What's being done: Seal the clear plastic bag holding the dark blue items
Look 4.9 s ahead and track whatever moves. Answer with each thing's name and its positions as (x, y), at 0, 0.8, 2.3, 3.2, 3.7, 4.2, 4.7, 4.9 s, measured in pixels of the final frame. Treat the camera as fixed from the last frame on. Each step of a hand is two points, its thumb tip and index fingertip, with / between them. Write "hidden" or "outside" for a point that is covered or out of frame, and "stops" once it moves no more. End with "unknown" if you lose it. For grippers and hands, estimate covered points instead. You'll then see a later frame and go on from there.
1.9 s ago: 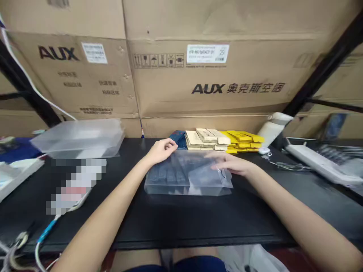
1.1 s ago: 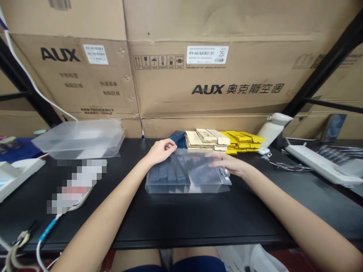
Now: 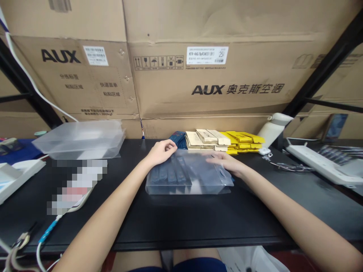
bunch of dark blue flat packets: (212, 175) (217, 178) (205, 182) (203, 175) stops
right hand: (206, 160)/(202, 156) (208, 166)/(205, 166) (205, 172)/(194, 165) (214, 163)/(202, 161) (212, 164)/(201, 159) (213, 166)/(202, 160) (214, 164)/(206, 158) (213, 164)/(205, 157)

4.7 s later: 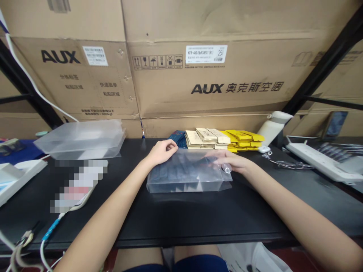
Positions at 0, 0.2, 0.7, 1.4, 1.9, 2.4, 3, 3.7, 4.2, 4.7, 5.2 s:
right hand: (214, 163)/(206, 156) (213, 163)/(204, 156) (210, 165)/(202, 157) (210, 168)/(201, 158) stops

